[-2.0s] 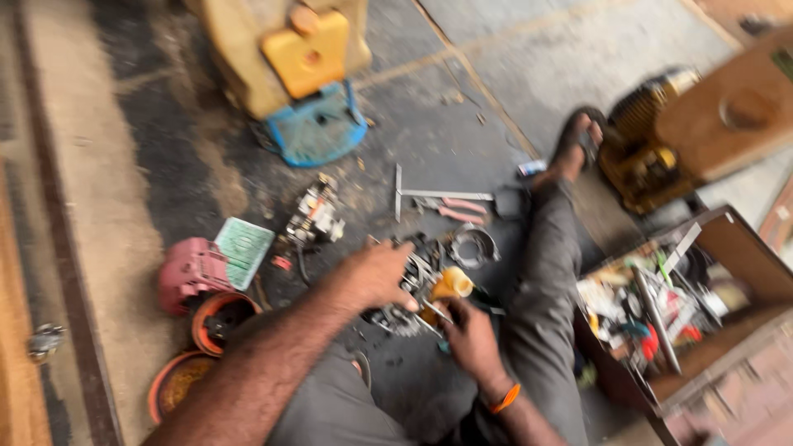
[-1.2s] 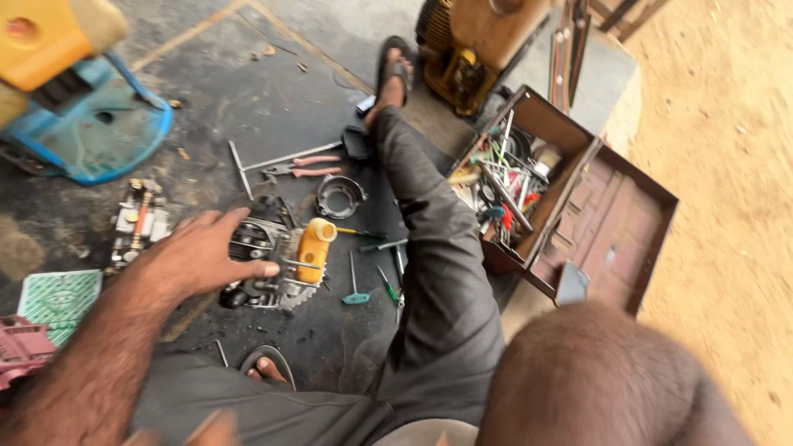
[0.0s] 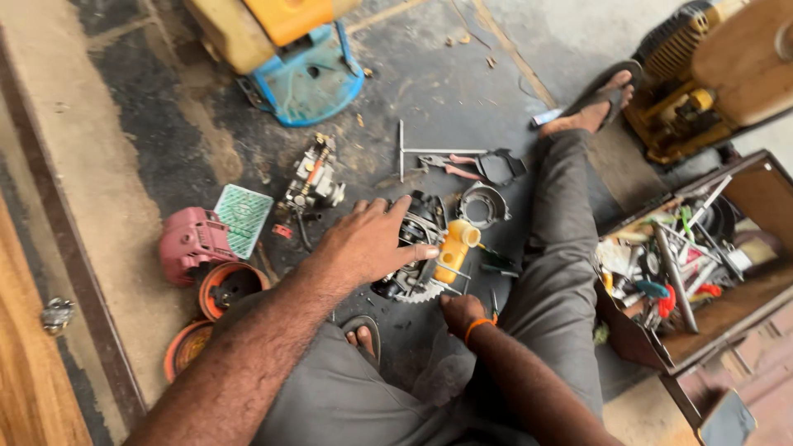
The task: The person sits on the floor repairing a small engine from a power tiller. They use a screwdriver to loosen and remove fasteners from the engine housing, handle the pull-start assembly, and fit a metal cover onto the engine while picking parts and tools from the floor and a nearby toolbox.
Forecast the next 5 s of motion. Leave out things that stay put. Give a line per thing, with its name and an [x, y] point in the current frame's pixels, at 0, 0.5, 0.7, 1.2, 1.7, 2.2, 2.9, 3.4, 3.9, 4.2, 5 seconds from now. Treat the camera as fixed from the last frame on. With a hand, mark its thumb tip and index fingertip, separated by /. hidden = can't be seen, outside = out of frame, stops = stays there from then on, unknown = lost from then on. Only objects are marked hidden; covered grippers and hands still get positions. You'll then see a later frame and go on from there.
teal T-handle screwdriver: hidden hidden hidden [547, 291] [492, 315] [487, 314] [479, 319] [495, 302] [498, 302] [488, 303] [498, 291]
small engine with yellow tank: [419, 248] [418, 254] [417, 253] [421, 255] [413, 252] [413, 251] [414, 244] [411, 228] [416, 229] stops
left hand: [433, 255]/[402, 193] [434, 247]/[419, 190] [444, 240]/[431, 184] [455, 251]/[467, 216] [445, 285]/[450, 278] [436, 288]/[437, 287] [438, 296]/[442, 287] [454, 300]/[457, 288] [450, 290]/[453, 275] [442, 292]/[445, 273] [448, 282]/[453, 268]
right hand: [447, 331]/[450, 304] [443, 304]/[458, 285] [476, 270]/[487, 263] [572, 308]/[571, 288] [516, 333]/[513, 314] [511, 334]/[509, 315] [506, 328]/[499, 306] [518, 298]/[505, 288] [522, 300]/[514, 286] [529, 311]/[520, 293] [521, 281]/[527, 258]

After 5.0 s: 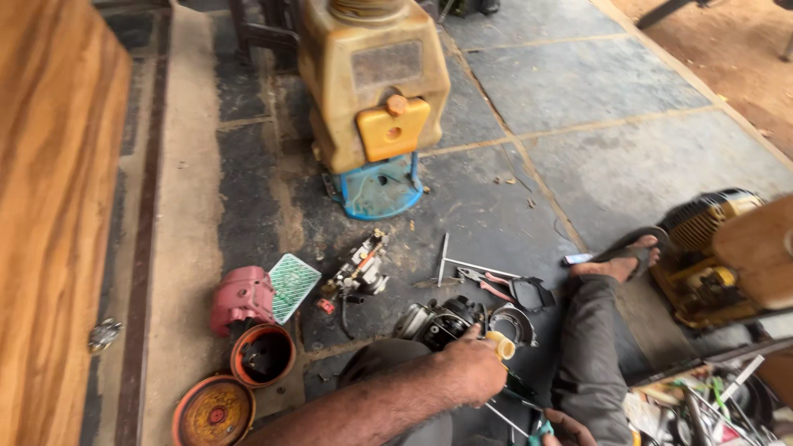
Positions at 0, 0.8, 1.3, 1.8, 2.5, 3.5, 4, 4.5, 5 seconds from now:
teal T-handle screwdriver: [517, 426] [513, 426] [500, 433] [505, 430] [504, 428] [506, 429] [507, 424] [504, 429] [501, 429]
small engine with yellow tank: [451, 337] [455, 337] [442, 344] [441, 341] [440, 344] [453, 354] stops
left hand: [472, 402]/[479, 388] [474, 384]/[470, 378] [460, 395]/[462, 393] [455, 393]/[457, 390] [458, 399]/[460, 388] [461, 400]/[476, 333] [457, 387]/[475, 327] [451, 395]/[473, 328] [445, 395]/[471, 327]
right hand: [542, 422]/[549, 398] [529, 436]/[534, 414] [533, 438]/[521, 426] outside/[539, 417] outside/[547, 415] outside outside/[546, 420] [533, 439]/[530, 419] outside

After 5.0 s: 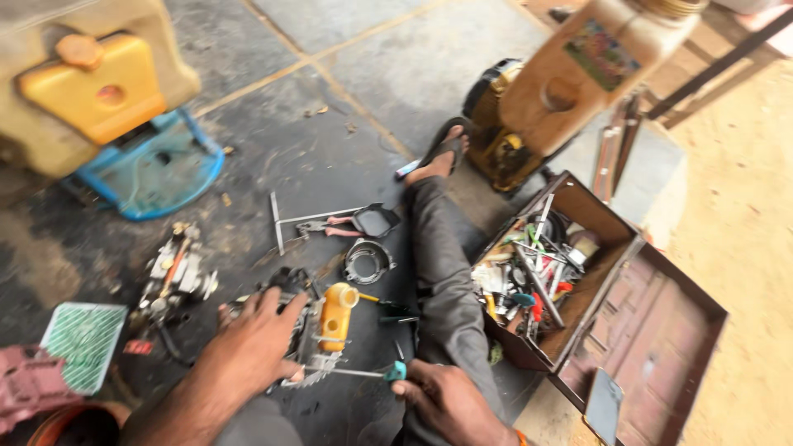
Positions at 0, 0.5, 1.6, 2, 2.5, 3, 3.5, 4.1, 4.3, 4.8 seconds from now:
teal T-handle screwdriver: [367, 374] [365, 371] [394, 344] [383, 326] [379, 315] [371, 314] [375, 320] stops
left hand: [298, 377]/[303, 292] [296, 378]/[300, 294] [311, 361]/[310, 287] [324, 306]/[327, 300] [320, 301]/[320, 300] [324, 305]/[322, 301] [327, 310]/[326, 303] [323, 307]/[321, 307] stops
right hand: [396, 388]/[405, 391] [388, 391]/[393, 349] [418, 364]/[408, 364] [405, 343]/[400, 338] [401, 334]/[399, 317] [410, 338]/[395, 307] [399, 360]/[397, 297] [405, 354]/[408, 293] [406, 316]/[397, 298] [405, 338]/[407, 296]

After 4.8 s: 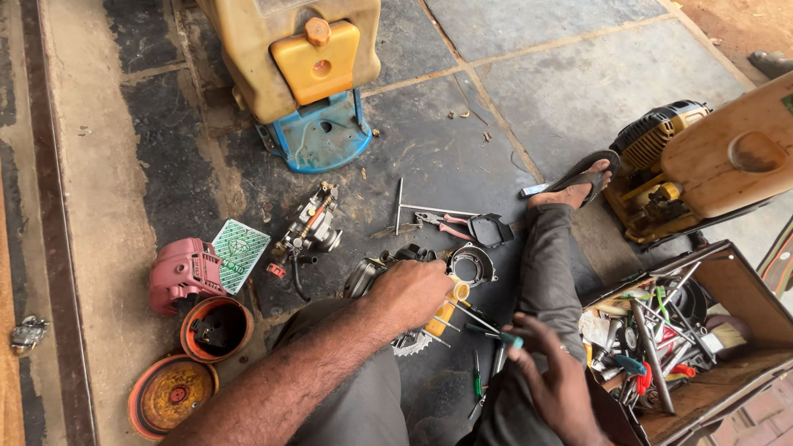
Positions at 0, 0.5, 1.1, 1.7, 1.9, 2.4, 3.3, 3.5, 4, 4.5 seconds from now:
teal T-handle screwdriver: [486, 325] [483, 327] [482, 324] [483, 327] [479, 328] [479, 327] [478, 331] [474, 327] [472, 327] [475, 347]
left hand: [435, 296]/[434, 293] [436, 294]/[434, 294] [434, 298]/[434, 297] [422, 337]/[416, 279] [417, 345]/[423, 283] [417, 343]/[424, 286] [415, 343]/[429, 284] [413, 342]/[428, 286] stops
right hand: [510, 352]/[522, 314] [506, 371]/[526, 318] [511, 360]/[524, 319] [507, 365]/[514, 319] [509, 361]/[513, 339] [495, 376]/[529, 322] [492, 378]/[519, 323] [498, 362]/[498, 327] [479, 342]/[482, 345] [486, 364]/[487, 354]

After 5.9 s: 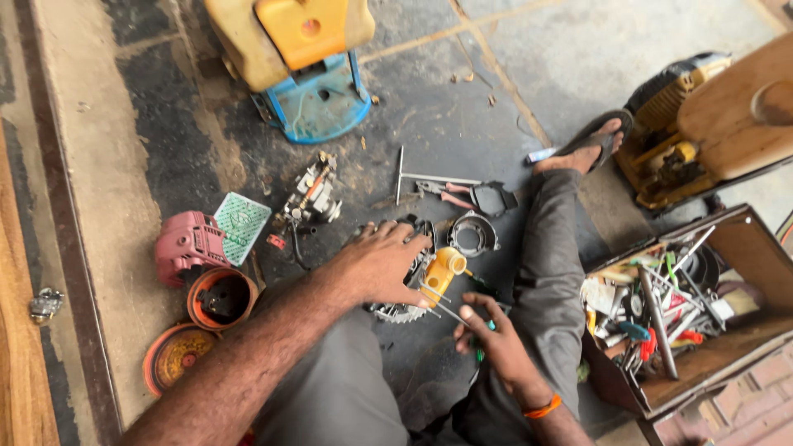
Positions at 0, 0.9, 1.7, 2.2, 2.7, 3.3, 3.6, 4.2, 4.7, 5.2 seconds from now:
left hand: [420, 304]/[425, 241] [436, 306]/[449, 298] [450, 304]/[447, 314] [446, 309]/[454, 306] [440, 309]/[444, 311] [435, 310]/[442, 313] [448, 304]/[449, 310] [440, 305]/[442, 301] [428, 302]/[432, 302] [431, 304]/[433, 306]
right hand: [465, 310]/[460, 297] [488, 315]/[468, 332] [482, 360]/[498, 313] [489, 331]/[479, 319] [470, 359]/[485, 325] [468, 365]/[490, 312] [470, 362]/[475, 321] [470, 365]/[499, 313] [480, 330]/[483, 314] [484, 341]/[496, 308]

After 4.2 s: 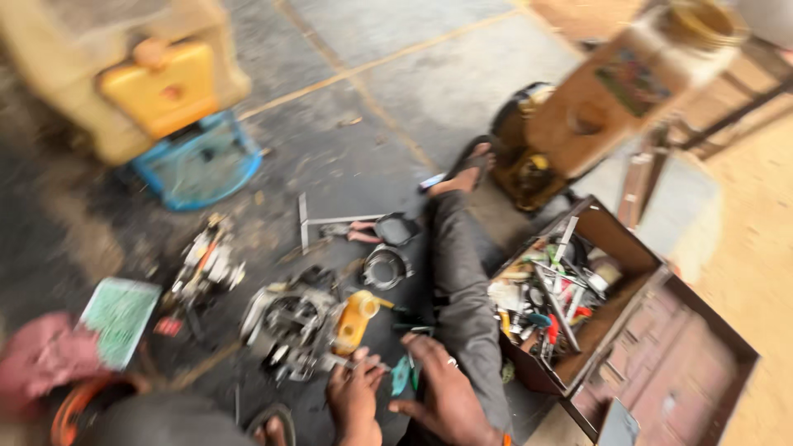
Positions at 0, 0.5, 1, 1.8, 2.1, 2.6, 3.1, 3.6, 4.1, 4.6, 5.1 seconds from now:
left hand: [362, 348]/[364, 343] [351, 347]/[356, 346] [353, 349]/[357, 350] [366, 340]/[368, 346] [351, 325]/[357, 328] [354, 348]/[366, 349] [348, 353]/[361, 354] [366, 375]/[363, 357] [314, 330]/[279, 253] [314, 372]/[289, 284] [311, 376]/[290, 287]
right hand: [397, 402]/[414, 341] [401, 363]/[403, 345] [405, 374]/[411, 336] [404, 376]/[407, 338] [381, 354]/[393, 314] [400, 374]/[391, 357] [403, 375]/[405, 343] [396, 373]/[396, 354] [395, 409]/[399, 373] [393, 403]/[407, 359] [403, 373]/[390, 372]

